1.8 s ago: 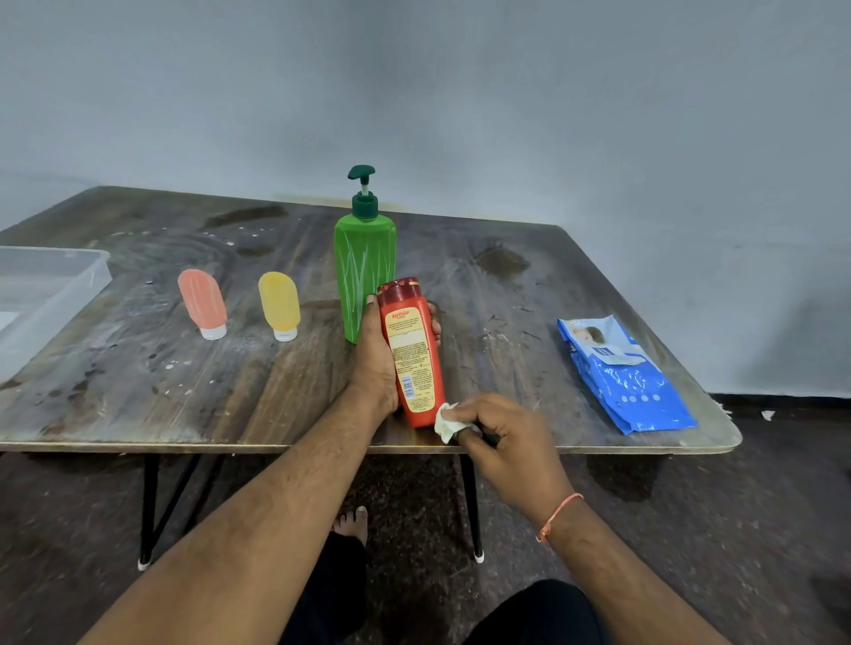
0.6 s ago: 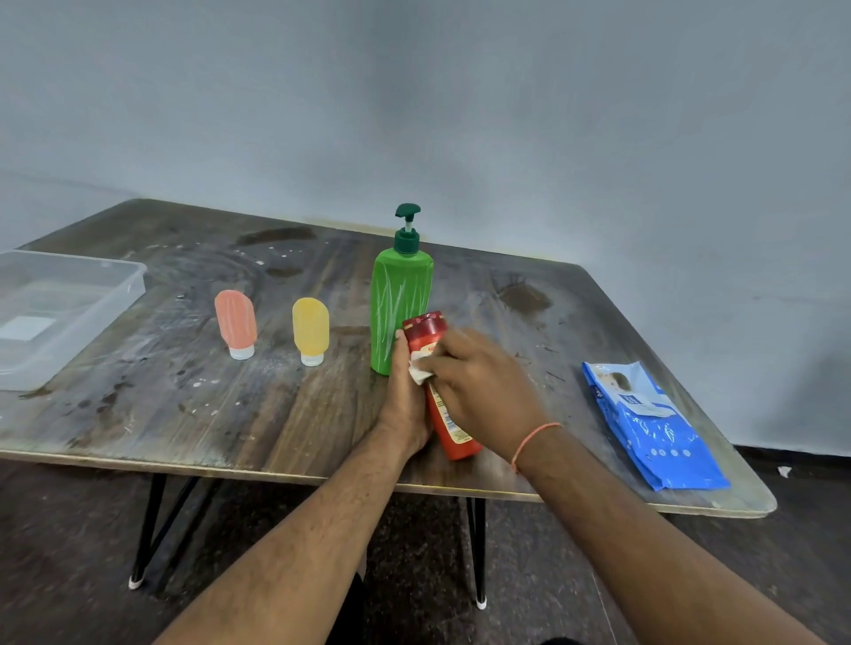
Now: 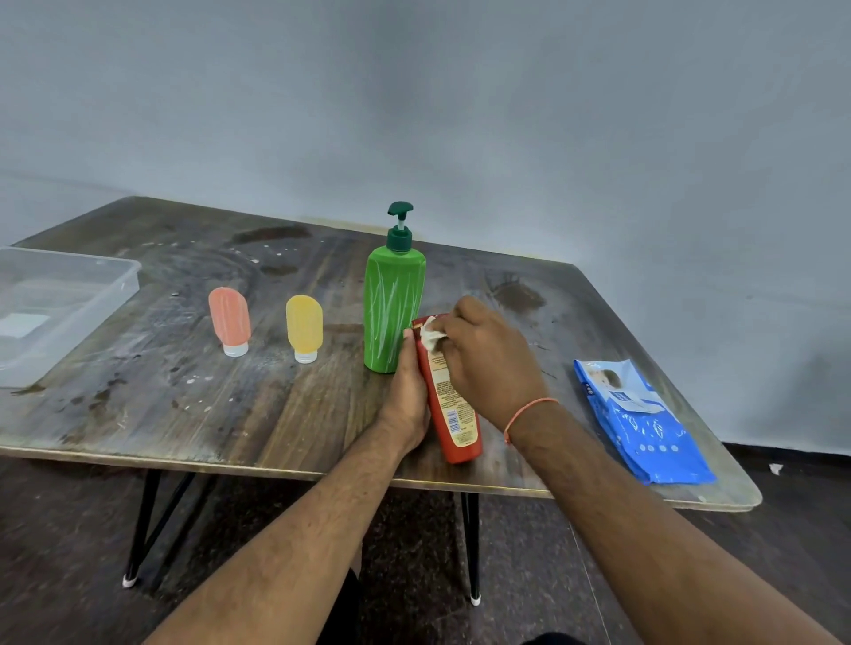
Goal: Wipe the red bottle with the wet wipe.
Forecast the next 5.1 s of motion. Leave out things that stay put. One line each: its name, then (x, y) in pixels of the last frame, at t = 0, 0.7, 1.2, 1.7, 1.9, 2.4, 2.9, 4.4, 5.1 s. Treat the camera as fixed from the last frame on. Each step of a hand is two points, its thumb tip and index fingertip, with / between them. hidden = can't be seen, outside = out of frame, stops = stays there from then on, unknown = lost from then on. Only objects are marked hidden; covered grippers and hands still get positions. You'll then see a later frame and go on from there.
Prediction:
red shampoo bottle: (445, 390) (485, 388) (521, 390) (512, 390) (517, 393) (515, 390) (517, 387) (519, 372) (513, 382)
crumpled white wet wipe: (431, 334) (490, 467) (534, 449) (515, 386) (531, 336) (519, 335) (509, 375) (509, 379) (528, 424)
left hand: (411, 334)/(458, 341) (460, 329)/(502, 353) (516, 418)/(503, 377) (509, 421)/(498, 374) (513, 425)/(503, 376) (514, 422)/(500, 368) (516, 420)/(505, 369) (505, 419)/(501, 387) (510, 425)/(496, 383)
right hand: (450, 344)/(439, 331) (509, 474)/(487, 461) (534, 458)/(526, 445) (531, 395)/(520, 379) (555, 350)/(541, 334) (536, 351)/(527, 334) (534, 385)/(512, 369) (512, 390)/(506, 365) (524, 432)/(525, 424)

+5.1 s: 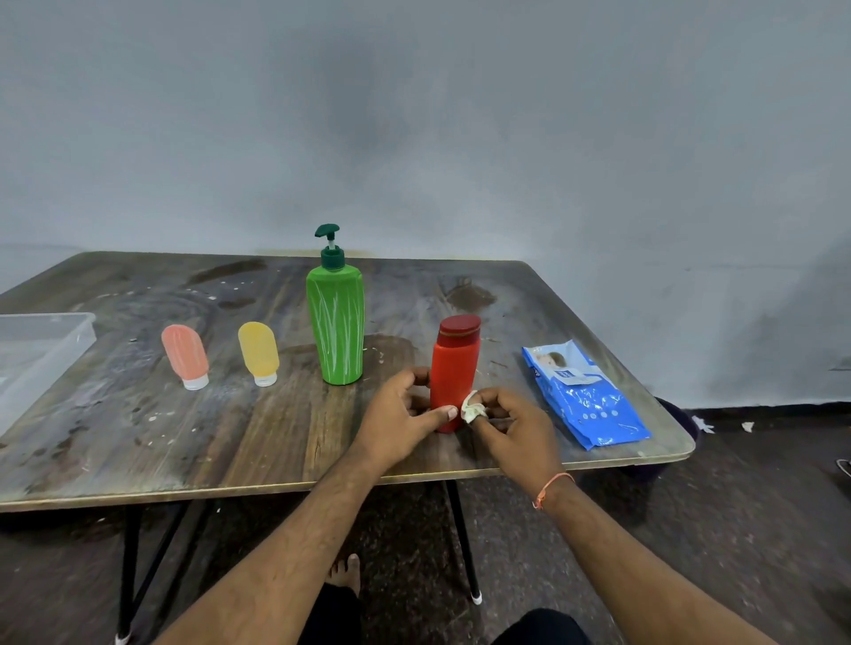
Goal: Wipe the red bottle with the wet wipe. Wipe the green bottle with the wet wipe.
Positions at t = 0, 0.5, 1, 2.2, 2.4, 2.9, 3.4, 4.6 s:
red shampoo bottle: (453, 372) (471, 353) (486, 332) stops
green pump bottle: (335, 314) (335, 314) (335, 314) (335, 314) (335, 314) (355, 323) (365, 336) (359, 348)
crumpled white wet wipe: (473, 408) (495, 391) (499, 390) (450, 413) (449, 414) (447, 413) (447, 415) (418, 406)
left hand: (457, 412)/(442, 376) (470, 388)/(459, 359) (482, 366)/(470, 340) (298, 333)/(336, 327) (300, 324)/(339, 328) (322, 318)/(374, 334) (370, 332)/(363, 328) (324, 336)/(393, 345)
right hand: (471, 417)/(470, 409) (492, 389)/(495, 381) (498, 384)/(504, 374) (449, 414)/(452, 402) (449, 414)/(451, 405) (447, 413)/(448, 403) (448, 416)/(449, 403) (419, 400)/(414, 391)

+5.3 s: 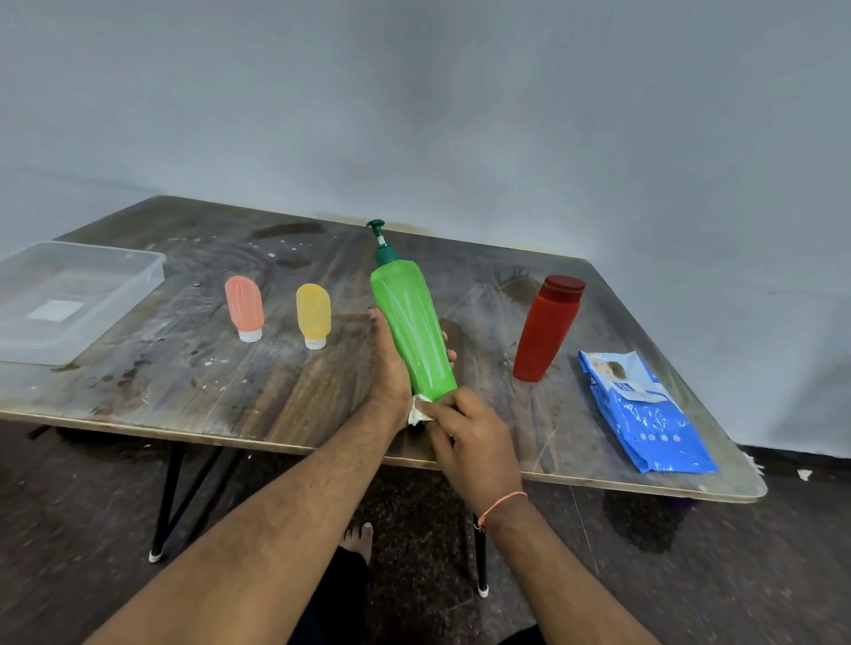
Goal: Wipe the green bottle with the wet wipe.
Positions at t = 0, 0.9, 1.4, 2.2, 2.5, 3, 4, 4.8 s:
green pump bottle: (410, 323) (409, 326) (416, 317) (421, 327) (417, 327) (416, 325) (423, 326) (446, 340)
crumpled white wet wipe: (419, 411) (459, 377) (426, 398) (464, 365) (463, 365) (424, 364) (434, 367) (426, 353)
left hand: (379, 308)/(446, 332) (378, 311)/(444, 328) (389, 307)/(449, 333) (388, 308)/(451, 331) (385, 310)/(450, 329) (387, 308)/(450, 339) (393, 310)/(453, 334) (420, 324)/(462, 339)
right hand: (435, 417)/(423, 401) (454, 377)/(452, 367) (430, 402)/(422, 385) (463, 357)/(453, 365) (463, 368)/(456, 353) (434, 383)/(426, 359) (447, 382)/(436, 358) (444, 361)/(432, 348)

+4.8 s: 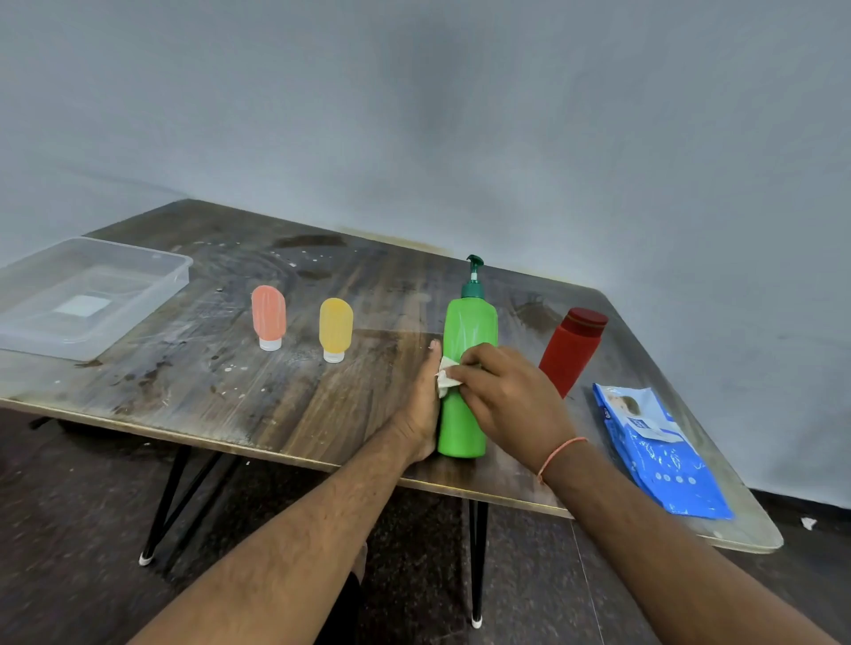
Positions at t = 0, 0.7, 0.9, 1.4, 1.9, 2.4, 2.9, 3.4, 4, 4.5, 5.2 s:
green pump bottle: (467, 364) (470, 374) (468, 373) (471, 372) (476, 366) (471, 372) (471, 373) (471, 366) (469, 364) (470, 366) (451, 356)
crumpled white wet wipe: (447, 376) (454, 320) (452, 329) (461, 312) (454, 426) (457, 351) (457, 329) (451, 414) (449, 401) (476, 398) (455, 420)
left hand: (442, 346)/(482, 364) (438, 346)/(493, 377) (439, 348)/(492, 374) (437, 346)/(494, 377) (437, 345)/(486, 374) (443, 346)/(492, 367) (443, 349)/(493, 373) (446, 342)/(488, 376) (443, 344)/(488, 373) (442, 345)/(489, 373) (425, 337)/(484, 368)
right hand: (464, 386)/(453, 371) (475, 326)/(466, 312) (476, 341)/(463, 325) (482, 317)/(473, 303) (472, 428)/(458, 419) (477, 358)/(464, 344) (478, 338)/(465, 326) (470, 418)/(456, 408) (470, 406)/(455, 394) (494, 405)/(481, 389) (471, 427)/(463, 410)

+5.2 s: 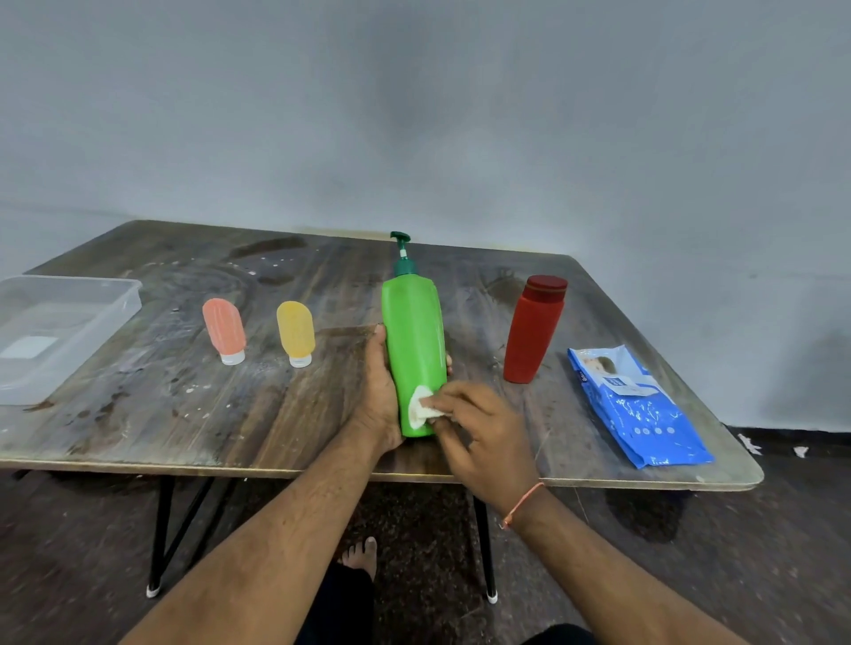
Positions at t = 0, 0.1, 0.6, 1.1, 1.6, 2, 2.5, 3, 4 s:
green pump bottle: (415, 343) (416, 343) (405, 344) (422, 349) (426, 353) stops
crumpled white wet wipe: (424, 407) (425, 423) (444, 403) (460, 399) (465, 392) (464, 393) (468, 374) (456, 366) (438, 358)
left hand: (385, 328)/(450, 350) (387, 328)/(451, 349) (374, 324)/(443, 343) (392, 326)/(461, 347) (396, 328)/(459, 350) (399, 329)/(461, 355) stops
right hand: (441, 412)/(430, 396) (444, 423)/(434, 411) (455, 408)/(448, 395) (458, 400)/(456, 394) (467, 392)/(464, 383) (468, 393)/(463, 383) (475, 383)/(472, 366) (471, 375)/(460, 355) (459, 363)/(443, 349)

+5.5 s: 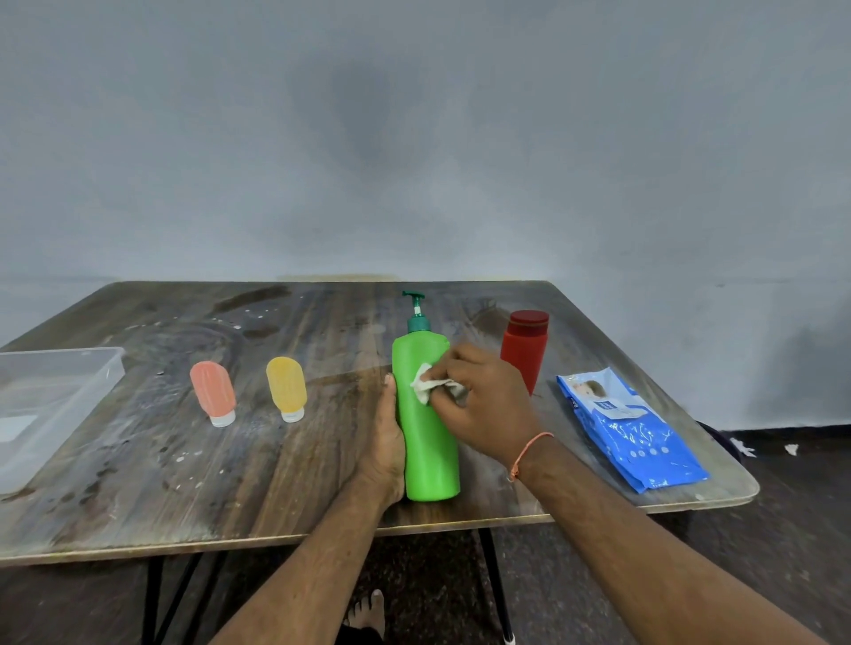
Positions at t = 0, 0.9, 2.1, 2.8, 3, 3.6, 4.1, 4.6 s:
green pump bottle: (425, 404) (425, 404) (425, 405) (421, 398) (418, 398) (409, 394) (429, 392) (466, 407)
crumpled white wet wipe: (428, 383) (421, 342) (396, 400) (428, 450) (421, 416) (456, 460) (477, 435) (494, 433)
left hand: (396, 380)/(444, 386) (390, 374)/(449, 392) (395, 389)/(424, 386) (388, 379)/(444, 395) (386, 387)/(435, 393) (374, 380)/(443, 395) (415, 382)/(438, 394) (487, 438)/(457, 391)
right hand: (430, 383)/(427, 377) (433, 346)/(421, 335) (402, 399)/(394, 404) (444, 450)/(425, 449) (437, 420)/(419, 412) (469, 461)/(450, 455) (475, 445)/(474, 428) (479, 438)/(479, 432)

